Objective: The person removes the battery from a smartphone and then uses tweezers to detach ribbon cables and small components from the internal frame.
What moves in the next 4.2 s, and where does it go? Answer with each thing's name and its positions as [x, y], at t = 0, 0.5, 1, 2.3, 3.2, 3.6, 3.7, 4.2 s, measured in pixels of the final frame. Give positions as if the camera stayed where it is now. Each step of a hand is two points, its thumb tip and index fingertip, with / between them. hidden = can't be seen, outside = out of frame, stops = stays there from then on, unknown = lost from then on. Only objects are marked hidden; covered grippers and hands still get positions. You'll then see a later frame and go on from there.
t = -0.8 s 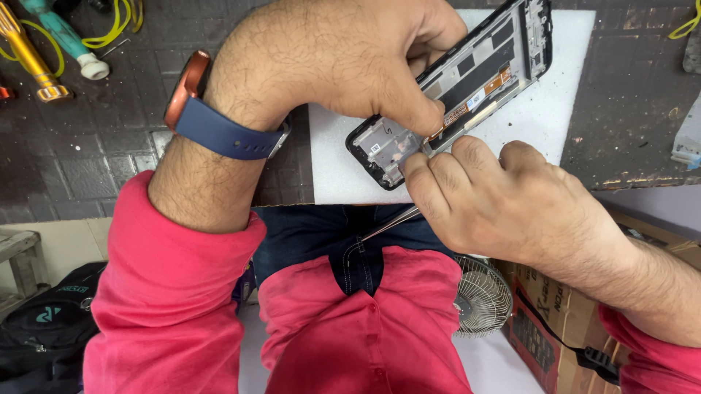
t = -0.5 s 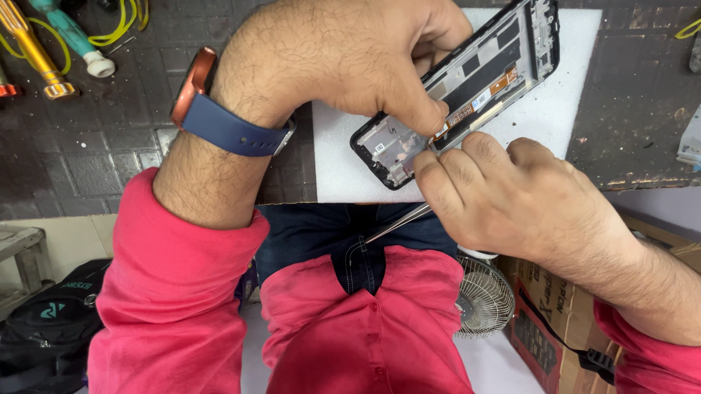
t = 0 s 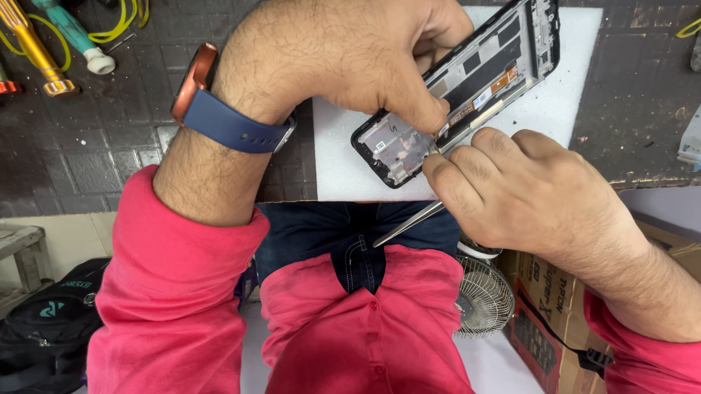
black smartphone display frame: [460, 91] [456, 90] [478, 172] [465, 163] [479, 163] stops
metal tweezers: [425, 213] [463, 182] [528, 287] [544, 218] [647, 180] [634, 177] [634, 182] [622, 175]
left hand: [426, 116]/[401, 80] [428, 124]/[427, 91] [483, 119]/[430, 151] [407, 228]/[456, 156] [406, 230]/[448, 154] [406, 228]/[450, 152] stops
right hand: [448, 169]/[448, 157] [480, 155]/[473, 139] [495, 206]/[536, 185] [499, 191]/[545, 159] [574, 193]/[615, 170] [582, 184]/[621, 167] [585, 182]/[619, 168] [581, 184]/[606, 166]

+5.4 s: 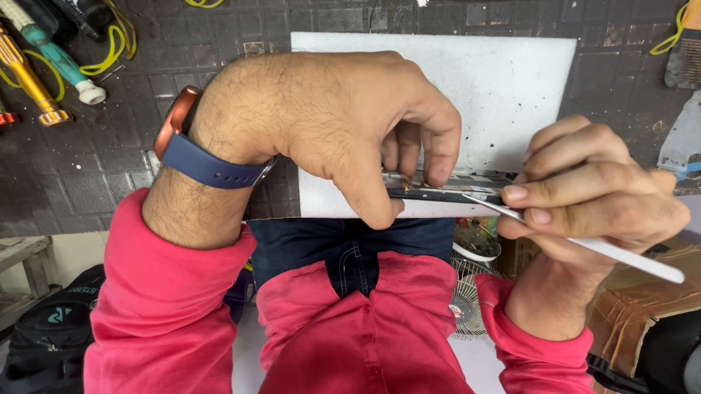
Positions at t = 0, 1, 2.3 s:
black smartphone display frame: [451, 188] [464, 185] [387, 152]
metal tweezers: [575, 238] [603, 212] [662, 183]
left hand: [389, 218]/[430, 181] [397, 212]/[434, 178] [410, 132]/[406, 110]
right hand: [501, 236]/[536, 214] [574, 201]/[625, 183] outside/[692, 123]

